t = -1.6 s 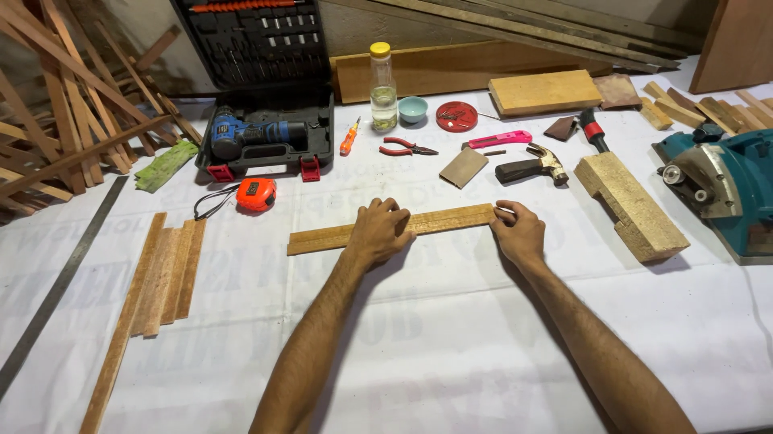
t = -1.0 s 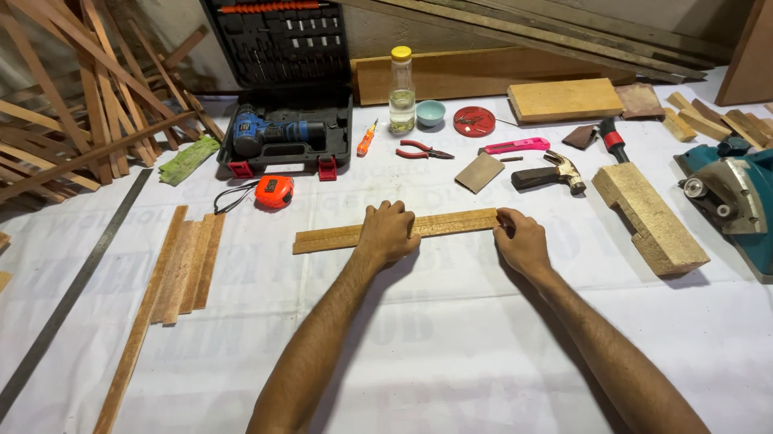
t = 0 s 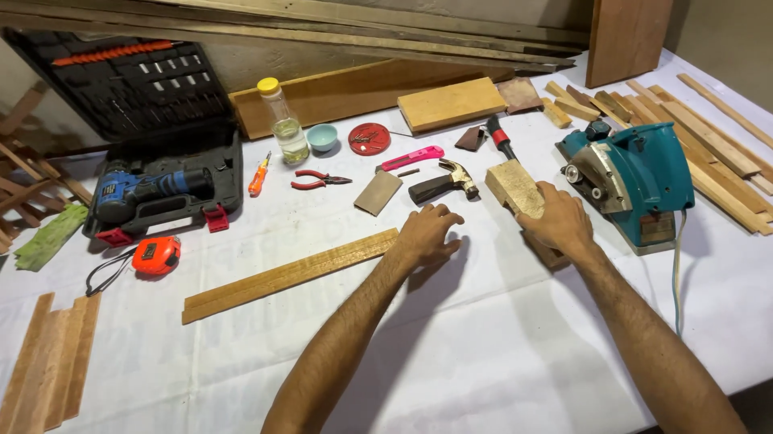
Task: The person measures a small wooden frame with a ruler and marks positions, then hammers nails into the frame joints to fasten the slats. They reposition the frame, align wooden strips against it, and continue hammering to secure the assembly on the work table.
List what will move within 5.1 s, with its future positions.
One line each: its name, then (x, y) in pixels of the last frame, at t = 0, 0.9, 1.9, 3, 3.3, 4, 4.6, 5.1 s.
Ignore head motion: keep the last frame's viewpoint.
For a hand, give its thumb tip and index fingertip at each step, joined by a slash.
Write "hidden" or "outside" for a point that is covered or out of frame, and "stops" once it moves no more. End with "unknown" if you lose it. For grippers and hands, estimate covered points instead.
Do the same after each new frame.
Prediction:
notched wooden block: (529, 210) (466, 244) (471, 235) stops
short light wooden strip: (68, 359) (68, 359) (68, 359) (68, 359) (68, 359) (80, 348) (78, 336) (110, 319)
small white chalk piece: hidden hidden (356, 147) hidden hidden hidden hidden (110, 301)
left hand: (457, 244)/(458, 222) (387, 259)/(384, 243) (317, 202)/(317, 196) (213, 250)/(213, 244) (95, 316)/(96, 310) (74, 334)/(83, 327) (80, 336)/(73, 335) (118, 297)/(106, 298)
right hand: (520, 221)/(542, 186) (447, 252)/(466, 212) (359, 174)/(357, 167) (260, 220)/(256, 228) (182, 278)/(185, 289) (99, 332)/(109, 271) (126, 323)/(123, 282) (134, 297)/(149, 288)

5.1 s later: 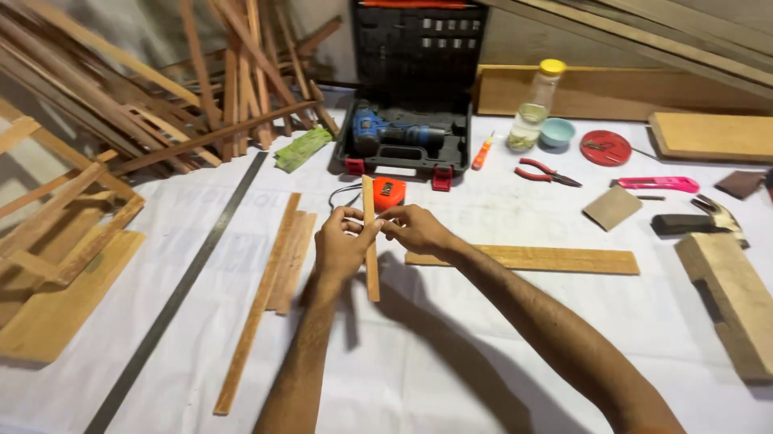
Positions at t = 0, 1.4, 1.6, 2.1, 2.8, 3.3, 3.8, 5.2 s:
short light wooden strip: (371, 239) (641, 255) (645, 255) (648, 255) (653, 260) (659, 256) (638, 254) (640, 252)
small white chalk piece: (355, 222) hidden hidden hidden hidden (630, 245) (603, 246) hidden
left hand: (379, 222)/(364, 219) (626, 275)/(608, 250) (626, 282)/(608, 254) (626, 281)/(611, 248) (625, 283)/(610, 243) (623, 282)/(620, 220) (625, 287)/(615, 216) (609, 282)/(606, 219)
right hand: (377, 226)/(381, 222) (605, 243)/(609, 243) (605, 243)/(608, 242) (607, 243)/(612, 243) (612, 256)/(614, 257) (630, 249)/(623, 247) (606, 256)/(606, 250) (616, 279)/(616, 276)

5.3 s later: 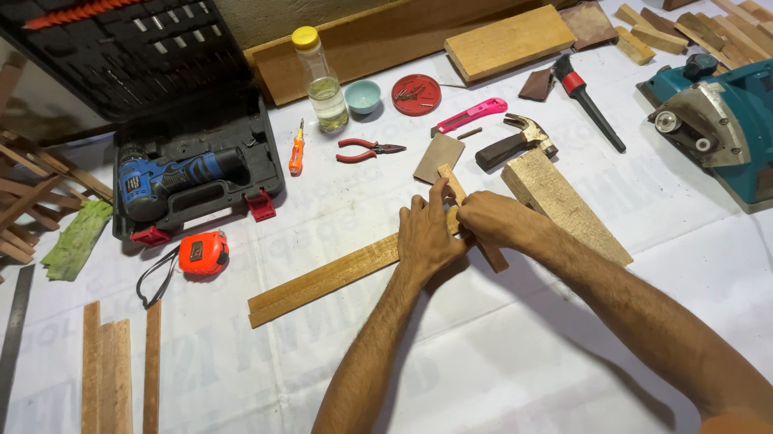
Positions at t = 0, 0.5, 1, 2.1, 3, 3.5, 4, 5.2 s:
short light wooden strip: (471, 219) (472, 219) (473, 221) (442, 227) (263, 312) (260, 319) stops
left hand: (474, 240)/(444, 180) (475, 238)/(444, 182) (482, 238)/(450, 182) (319, 268)/(309, 264) (248, 290)/(248, 288) (225, 294)/(227, 291) (261, 287)/(255, 276) (263, 289)/(256, 284)
right hand: (477, 231)/(476, 228) (472, 228)/(473, 226) (487, 208)/(483, 201) (447, 234)/(456, 228) (278, 328)/(299, 315) (274, 337)/(296, 321) (270, 335)/(292, 322) (289, 301)/(297, 292)

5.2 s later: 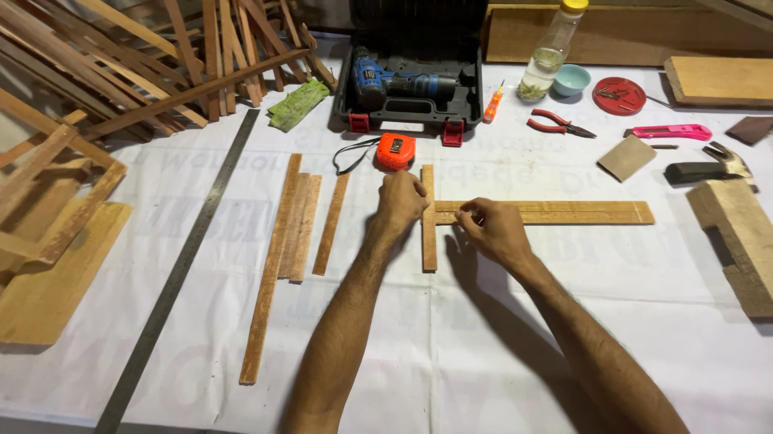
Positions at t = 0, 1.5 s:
left hand: (430, 201)/(425, 195) (592, 220)/(589, 210)
right hand: (458, 216)/(462, 214) (650, 215)/(652, 208)

